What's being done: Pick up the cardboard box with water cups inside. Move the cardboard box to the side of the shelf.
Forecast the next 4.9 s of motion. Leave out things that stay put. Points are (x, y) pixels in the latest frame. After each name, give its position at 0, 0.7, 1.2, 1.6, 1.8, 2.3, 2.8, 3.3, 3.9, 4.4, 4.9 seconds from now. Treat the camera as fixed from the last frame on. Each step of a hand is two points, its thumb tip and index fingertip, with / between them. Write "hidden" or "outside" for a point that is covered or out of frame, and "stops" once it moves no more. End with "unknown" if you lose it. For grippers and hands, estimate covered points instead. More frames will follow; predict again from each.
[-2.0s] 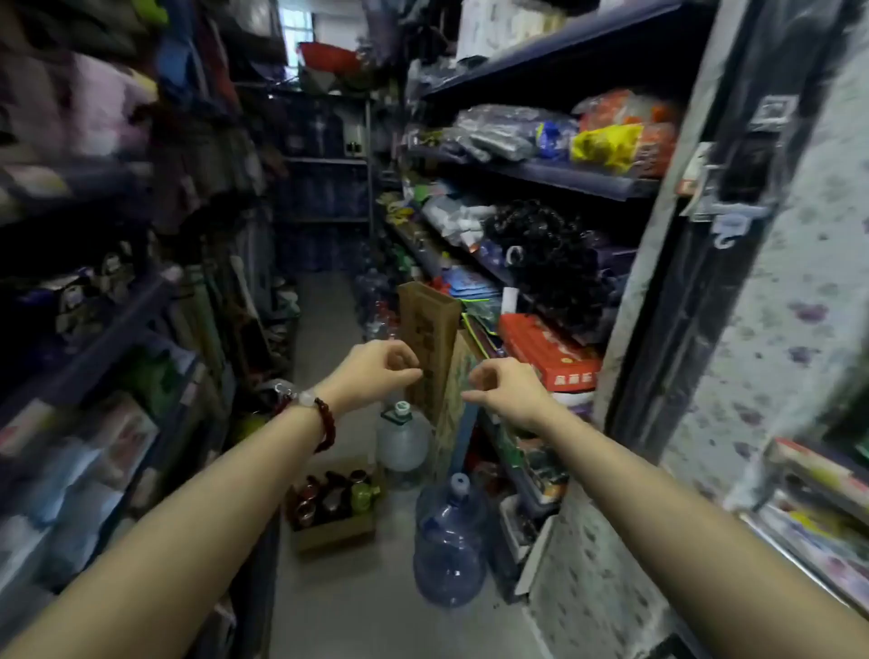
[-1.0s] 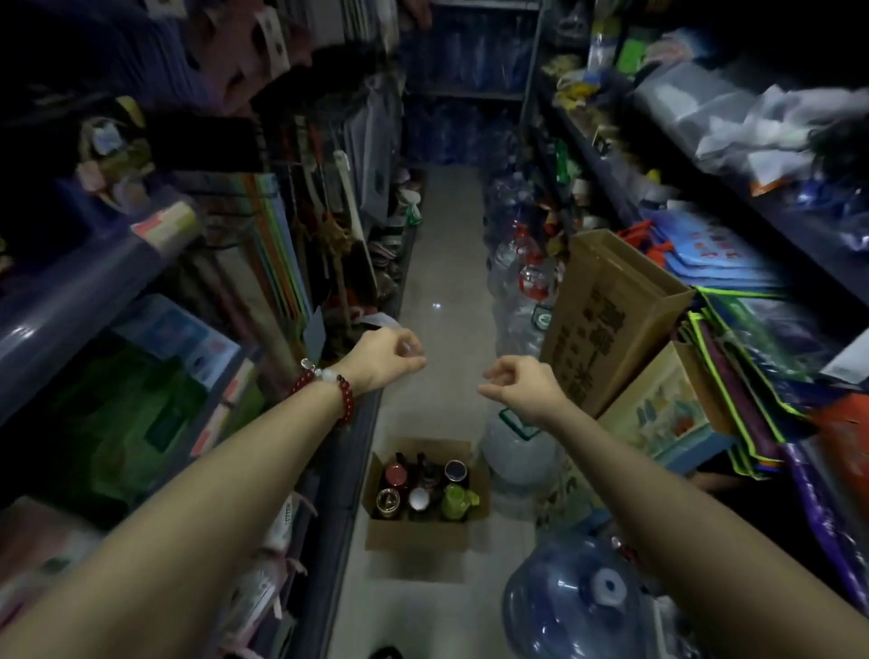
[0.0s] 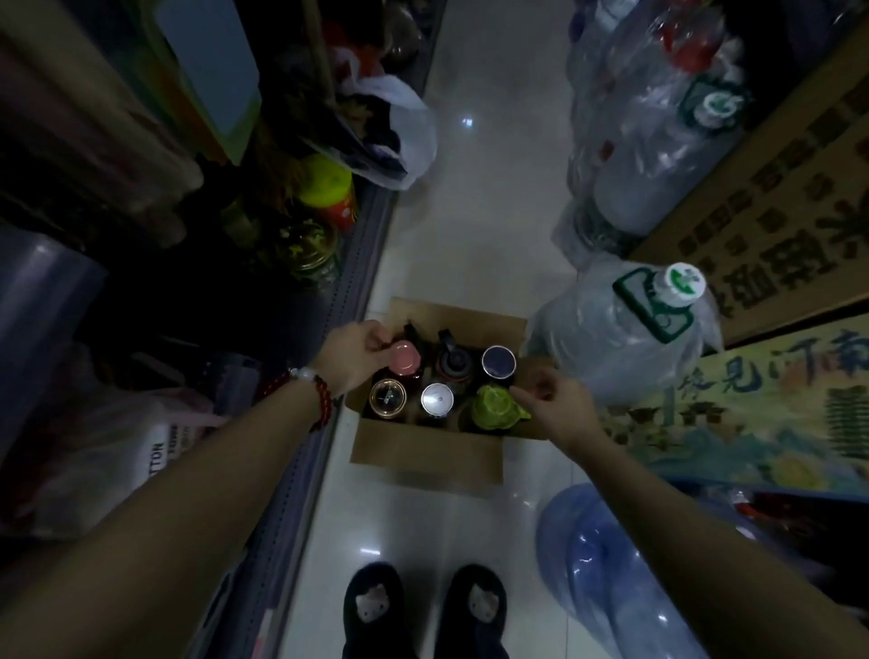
open cardboard box: (441, 391) (443, 393) (444, 393) (441, 404) (447, 413) (492, 433) (623, 631) outside hidden hidden hidden
red bottle with black label: (405, 360) (405, 360) (404, 364) (402, 377) (402, 379) (432, 365) (619, 545) hidden hidden hidden hidden
green sports bottle: (494, 408) (494, 408) (495, 406) (494, 415) (511, 430) (619, 471) outside hidden hidden hidden hidden
gold thermos: (388, 398) (388, 398) (389, 400) (378, 416) (369, 427) (356, 450) outside hidden hidden hidden hidden
clear glass bottle with silver lid: (437, 401) (437, 401) (436, 402) (429, 413) (435, 426) (488, 459) outside hidden hidden hidden hidden
clear bottle with black and orange lid: (454, 363) (454, 363) (455, 366) (457, 375) (470, 380) (559, 370) outside hidden hidden hidden hidden
black thermos with silver rim: (498, 364) (498, 364) (499, 364) (506, 374) (531, 381) (667, 380) outside hidden hidden hidden hidden
left hand: (401, 356)/(390, 349) (386, 367)/(366, 348) (367, 353)/(368, 363) (355, 367)/(354, 377) (346, 358)/(344, 365) (326, 330)/(331, 344) (475, 417)/(453, 417) unknown
right hand: (509, 392)/(527, 390) (526, 388)/(552, 391) (529, 385)/(530, 391) (539, 396)/(542, 400) (563, 408)/(570, 419) (744, 446)/(746, 458) outside unknown

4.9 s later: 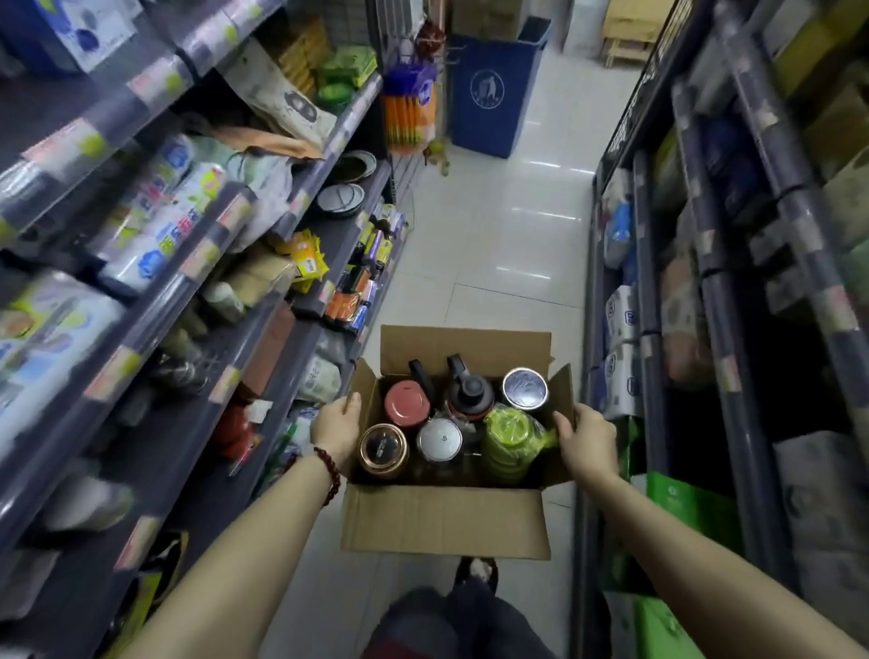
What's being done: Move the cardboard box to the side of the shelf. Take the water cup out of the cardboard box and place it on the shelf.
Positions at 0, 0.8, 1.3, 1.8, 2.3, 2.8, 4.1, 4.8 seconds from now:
open cardboard box: (455, 440) (425, 266) (384, 286) (350, 429) (369, 615) outside stops
red bottle with black label: (407, 406) (383, 259) (346, 306) (325, 486) outside outside outside outside
green sports bottle: (512, 442) (464, 255) (401, 255) (343, 381) (321, 568) outside outside outside
gold thermos: (383, 451) (379, 292) (373, 330) (374, 487) (437, 653) outside outside outside
clear glass bottle with silver lid: (440, 443) (417, 274) (385, 294) (357, 436) (380, 618) outside outside outside
clear bottle with black and orange lid: (468, 398) (425, 239) (360, 268) (308, 427) (322, 650) outside outside outside
black thermos with silver rim: (524, 391) (460, 218) (371, 230) (294, 377) (264, 616) outside outside outside
left hand: (355, 393)/(358, 409) (345, 256)/(354, 275) (323, 333)/(330, 350) (329, 530)/(327, 538) outside outside outside outside
right hand: (560, 413)/(563, 420) (487, 225)/(490, 232) (398, 216)/(403, 221) (311, 346)/(318, 345) (260, 568)/(255, 565) outside outside outside

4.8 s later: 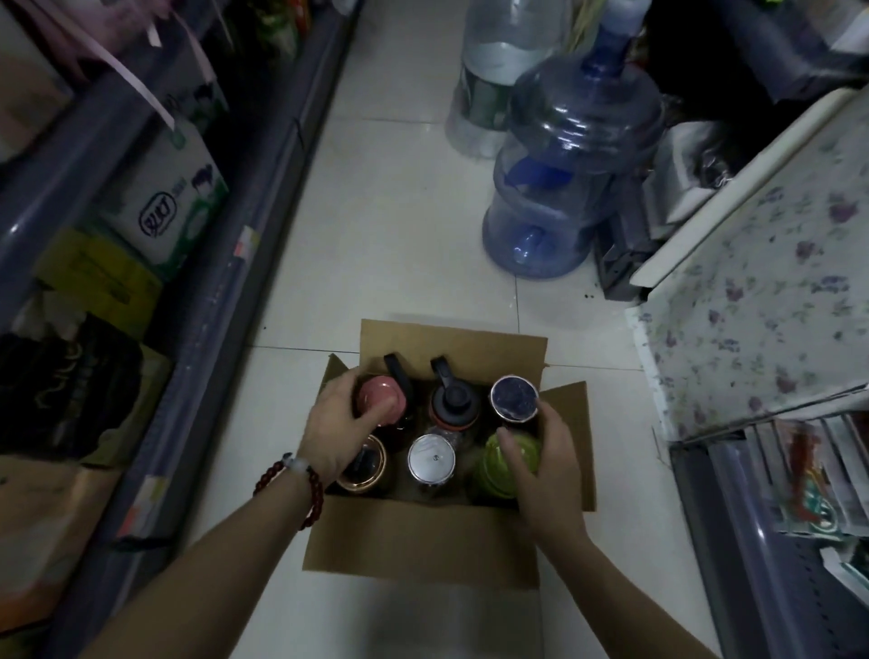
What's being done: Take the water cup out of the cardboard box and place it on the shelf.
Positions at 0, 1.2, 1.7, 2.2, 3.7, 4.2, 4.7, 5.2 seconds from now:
red bottle with black label: (383, 404) (377, 396) (415, 247) hidden hidden hidden hidden hidden
green sports bottle: (505, 463) (500, 449) (641, 363) hidden hidden hidden hidden hidden
left hand: (395, 403)/(372, 368) (411, 410)/(370, 363) (470, 293)/(407, 163) unknown
right hand: (500, 430)/(528, 400) (483, 448)/(523, 398) (580, 356)/(625, 239) unknown

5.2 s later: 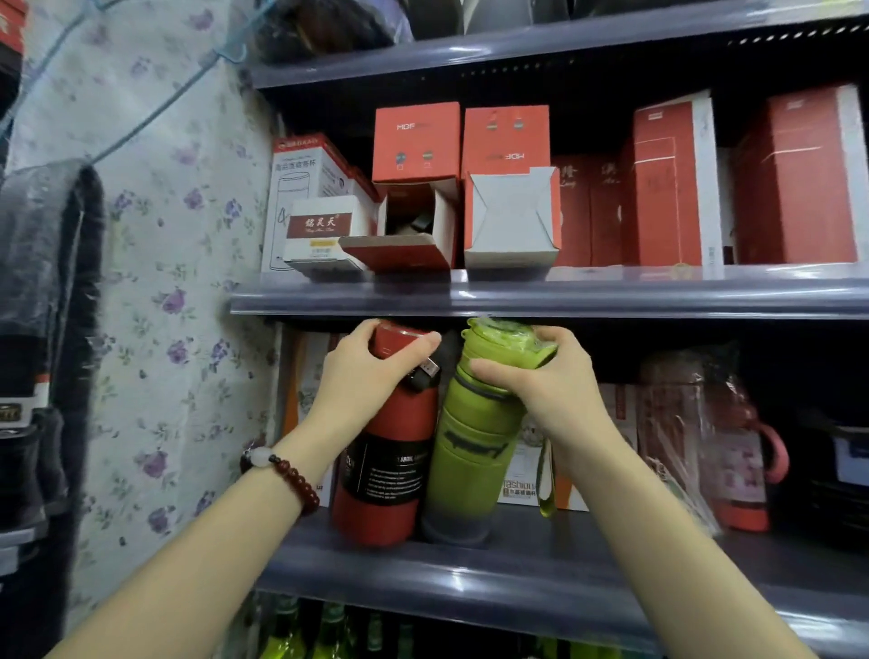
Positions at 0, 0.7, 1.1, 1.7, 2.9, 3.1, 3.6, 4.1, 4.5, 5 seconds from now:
red bottle with black label: (388, 435) (367, 431) (342, 441) (339, 438) (340, 418) stops
green sports bottle: (479, 431) (444, 433) (419, 430) (414, 431) (409, 417) stops
left hand: (439, 337)/(415, 339) (393, 371)/(366, 350) (363, 388)/(346, 371) (351, 386)/(339, 367) outside unknown
right hand: (467, 366)/(519, 329) (421, 352)/(458, 353) (396, 350)/(438, 350) (396, 360)/(439, 355) outside unknown

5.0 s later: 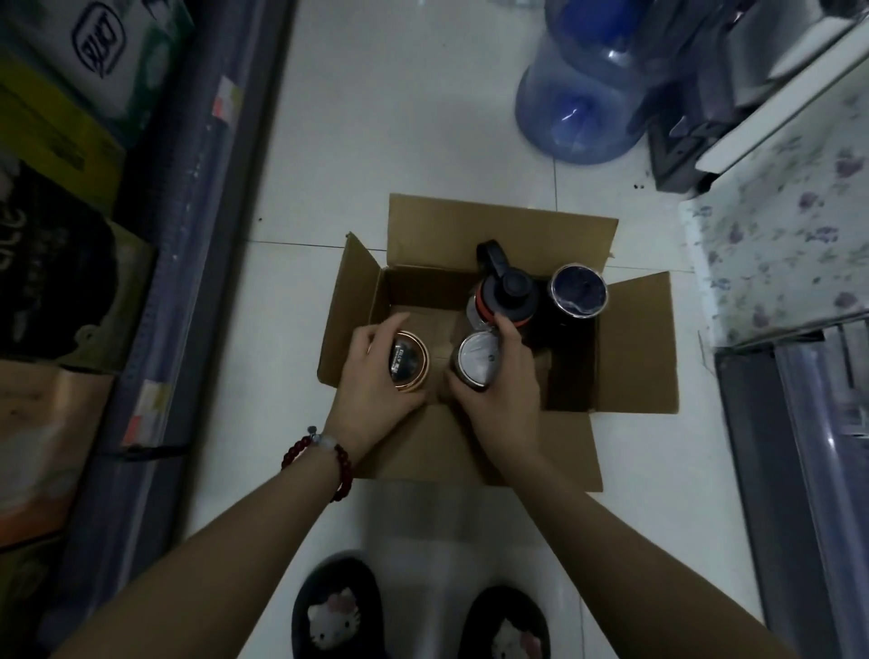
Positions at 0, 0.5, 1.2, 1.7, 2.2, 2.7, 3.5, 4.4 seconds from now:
gold thermos: (405, 361) (470, 242) hidden hidden hidden hidden hidden hidden
clear glass bottle with silver lid: (479, 360) (591, 319) hidden hidden hidden hidden hidden hidden
left hand: (434, 388)/(405, 316) (498, 338)/(445, 233) unknown
right hand: (447, 373)/(497, 314) (524, 344)/(599, 283) unknown

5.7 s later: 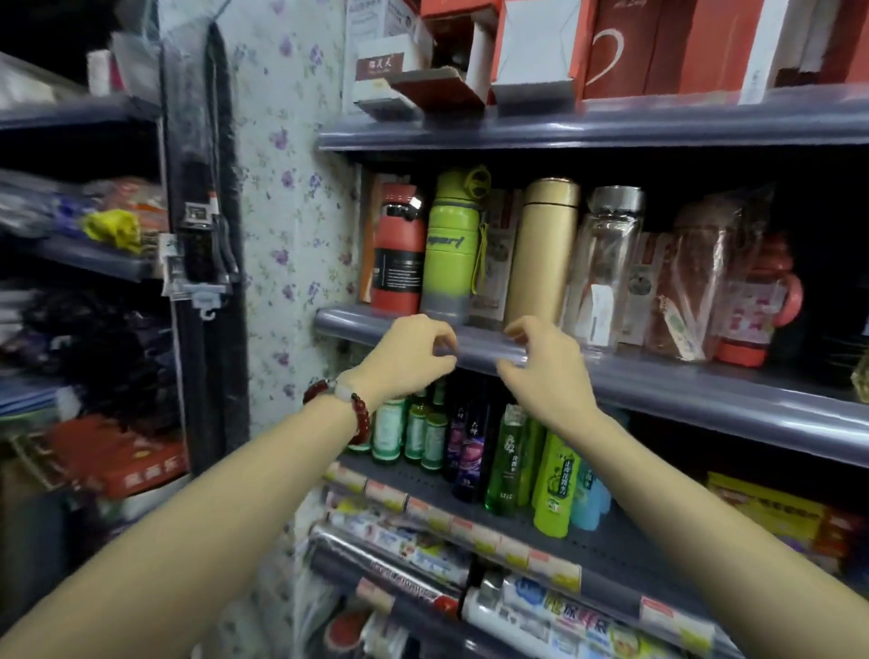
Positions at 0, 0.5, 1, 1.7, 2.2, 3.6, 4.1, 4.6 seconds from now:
clear bottle with black and orange lid: hidden hidden outside outside outside outside outside (181, 468)
black thermos with silver rim: hidden hidden outside outside outside outside outside (281, 493)
left hand: (453, 358)/(456, 349) (166, 551)/(173, 538) outside outside outside outside (22, 622)/outside (262, 408)/(216, 350)
right hand: (500, 354)/(508, 328) (206, 550)/(204, 546) outside outside outside outside (25, 629)/(100, 572) (267, 424)/(327, 403)

